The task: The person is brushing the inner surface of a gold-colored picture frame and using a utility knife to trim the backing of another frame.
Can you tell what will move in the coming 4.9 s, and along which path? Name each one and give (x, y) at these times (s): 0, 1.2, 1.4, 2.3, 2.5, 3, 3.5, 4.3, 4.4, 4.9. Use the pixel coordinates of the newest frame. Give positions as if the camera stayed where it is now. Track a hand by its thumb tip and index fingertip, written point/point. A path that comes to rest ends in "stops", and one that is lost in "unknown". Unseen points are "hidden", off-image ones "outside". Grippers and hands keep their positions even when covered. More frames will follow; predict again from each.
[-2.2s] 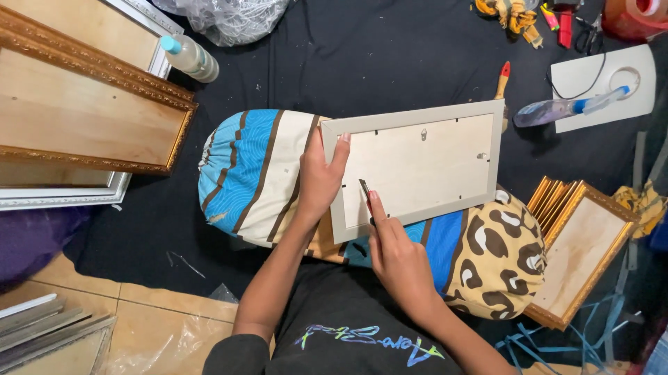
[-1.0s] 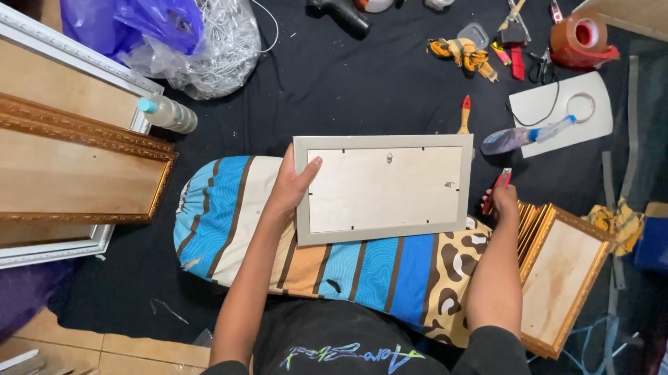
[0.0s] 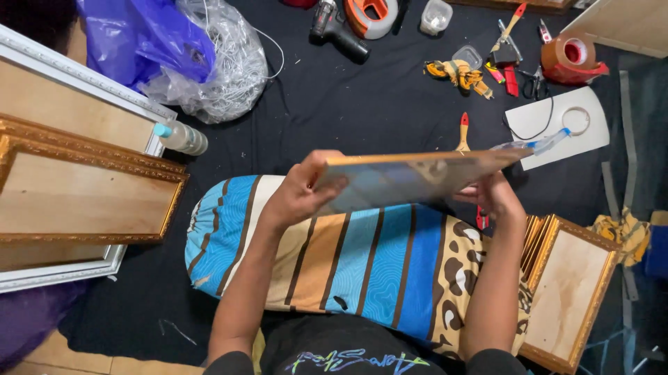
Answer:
gold picture frame: (417, 179) (377, 139) (380, 139) (367, 57) (297, 71) (89, 162) (105, 178) (109, 203) stops
gold picture frame: (566, 294) (566, 294) (566, 294) (566, 294) (566, 294) (566, 294) (566, 294) (566, 294) (566, 294) (553, 286)
left hand: (344, 190)/(342, 168) (326, 138)/(312, 145) (327, 138)/(315, 145) (306, 93)/(283, 71) (222, 112)/(197, 104) (47, 230)/(29, 242) (48, 225)/(39, 223) (113, 236)/(76, 238) (192, 219)/(175, 211) (524, 293)/(521, 271)
right hand: (491, 151)/(459, 164) (428, 155)/(430, 158) (431, 154)/(434, 157) (423, 114)/(439, 97) (358, 141)/(377, 112) (120, 157)/(120, 99) (136, 165)/(138, 149) (329, 176)/(329, 173) (407, 184)/(406, 178) (575, 330)/(595, 331)

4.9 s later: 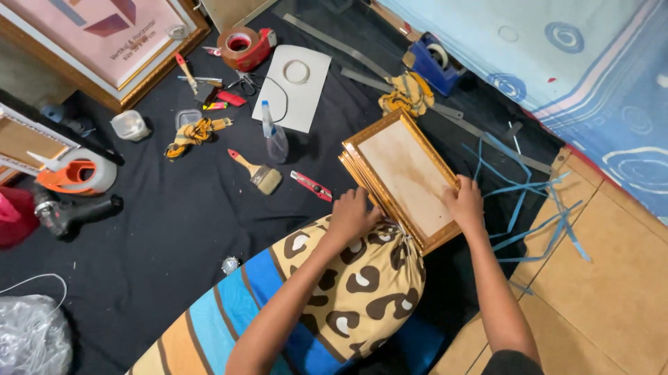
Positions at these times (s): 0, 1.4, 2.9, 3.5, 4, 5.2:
gold picture frame: (410, 179) (266, 90) (177, 207) (176, 215) (201, 215) (193, 216)
paintbrush with red-tipped handle: (256, 172) (256, 172) (256, 172) (237, 162) (249, 161) (218, 173)
left hand: (378, 214)/(362, 201) (184, 313)/(193, 336) (124, 252)/(109, 260) (123, 263)/(105, 258) (146, 262)/(128, 257) (142, 244)/(123, 246)
right hand: (446, 191)/(456, 178) (293, 90)/(303, 97) (221, 177)/(231, 176) (241, 172)/(246, 165) (254, 182)/(264, 160) (225, 184)/(219, 185)

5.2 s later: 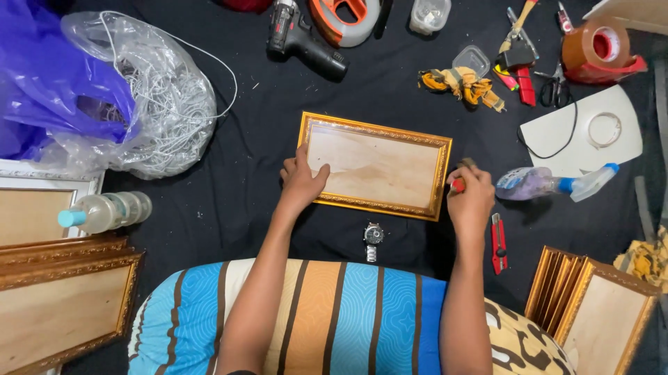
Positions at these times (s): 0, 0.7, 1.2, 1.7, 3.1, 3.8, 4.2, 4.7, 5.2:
paintbrush with red-tipped handle: (462, 176) (368, 188) (357, 185) (342, 189) (429, 149) (327, 147) (448, 167) (404, 161) (295, 192)
left hand: (327, 167)/(305, 146) (328, 168)/(307, 149) (326, 163)/(306, 149) (302, 144)/(292, 137) (283, 139)/(282, 136) (276, 139)/(274, 137) (278, 140)/(277, 139) (255, 138)/(255, 138) (256, 139)/(257, 139)
right hand: (446, 183)/(441, 180) (372, 191)/(365, 187) (354, 192)/(347, 187) (349, 195)/(344, 188) (415, 145)/(420, 150) (331, 150)/(330, 142) (435, 173)/(436, 164) (399, 166)/(404, 160) (296, 198)/(296, 188)

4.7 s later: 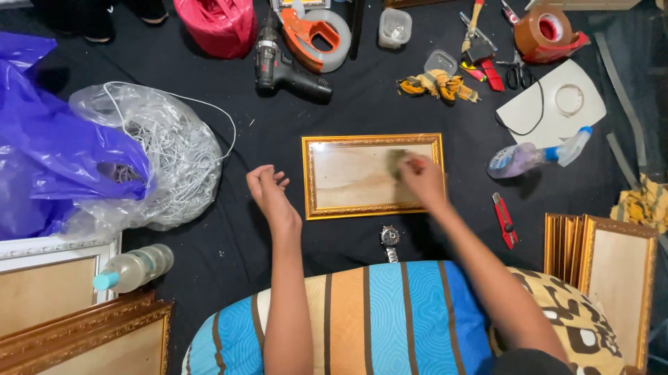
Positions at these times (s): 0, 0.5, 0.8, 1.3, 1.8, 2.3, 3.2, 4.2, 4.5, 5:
paintbrush with red-tipped handle: (405, 164) (313, 211) (457, 201) (414, 203) (317, 194) (349, 174) (368, 138) (428, 152) (324, 170) (372, 166)
left hand: (271, 169)/(270, 169) (272, 170)/(272, 170) (283, 167)/(283, 168) (279, 170)/(279, 170) (294, 168)/(286, 166) (309, 163)/(303, 161) (289, 161)/(294, 163) (299, 160)/(297, 160) (293, 161)/(288, 161) (298, 160)/(294, 160)
right hand: (401, 169)/(403, 163) (315, 218)/(312, 208) (444, 202)/(451, 199) (410, 205)/(410, 200) (314, 198)/(311, 191) (350, 181)/(347, 173) (367, 140)/(362, 137) (420, 153)/(421, 151) (325, 177)/(320, 173) (371, 172)/(366, 167)

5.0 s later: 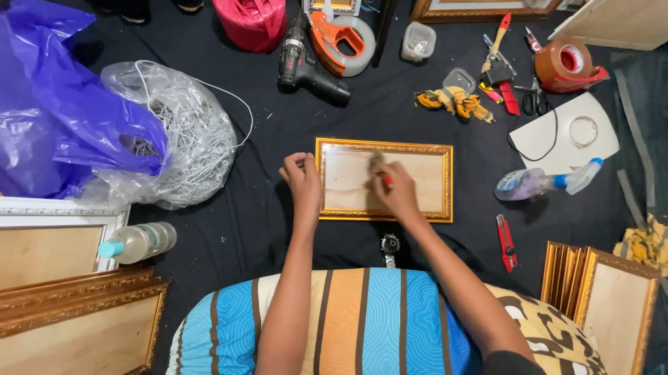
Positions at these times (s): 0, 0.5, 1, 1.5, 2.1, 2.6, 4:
paintbrush with red-tipped handle: (381, 172) (332, 179) (339, 144) (349, 183) (364, 197) (387, 176) (448, 155)
left hand: (310, 157)/(306, 157) (295, 155)/(293, 156) (299, 157)/(294, 158) (308, 158)/(315, 154) (324, 190)/(326, 164) (327, 191)/(324, 163) (335, 198)/(324, 164)
right hand: (379, 178)/(376, 173) (326, 189)/(322, 187) (345, 159)/(335, 155) (350, 193)/(346, 191) (372, 197)/(360, 200) (396, 182)/(386, 176) (446, 172)/(437, 169)

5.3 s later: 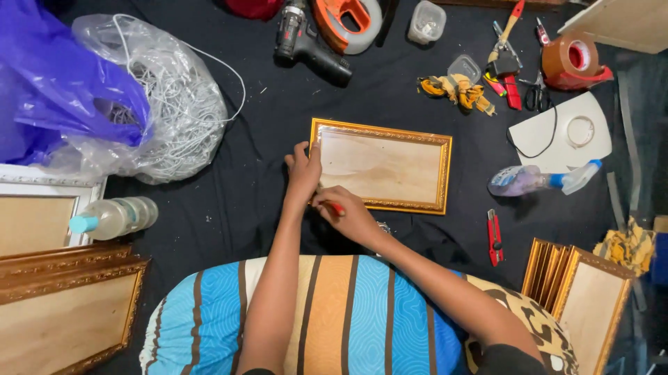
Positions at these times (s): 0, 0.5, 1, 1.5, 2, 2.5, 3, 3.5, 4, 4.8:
paintbrush with red-tipped handle: (328, 205) (431, 208) (330, 155) (323, 117) (436, 132) (401, 132) (456, 191) (445, 196) (421, 194) (348, 207)
left hand: (317, 145)/(308, 145) (296, 136)/(298, 137) (259, 138)/(266, 138) (265, 136)/(270, 138) (326, 166)/(335, 157) (331, 177)/(328, 164) (332, 178)/(328, 161) (335, 177)/(330, 160) (332, 177)/(325, 161) (321, 162)/(318, 156)
right hand: (325, 210)/(320, 201) (421, 213)/(418, 209) (327, 169)/(323, 170) (316, 128)/(310, 123) (433, 121)/(436, 132) (402, 129)/(410, 136) (449, 185)/(449, 188) (445, 192)/(446, 194) (412, 201)/(415, 201) (356, 212)/(347, 202)

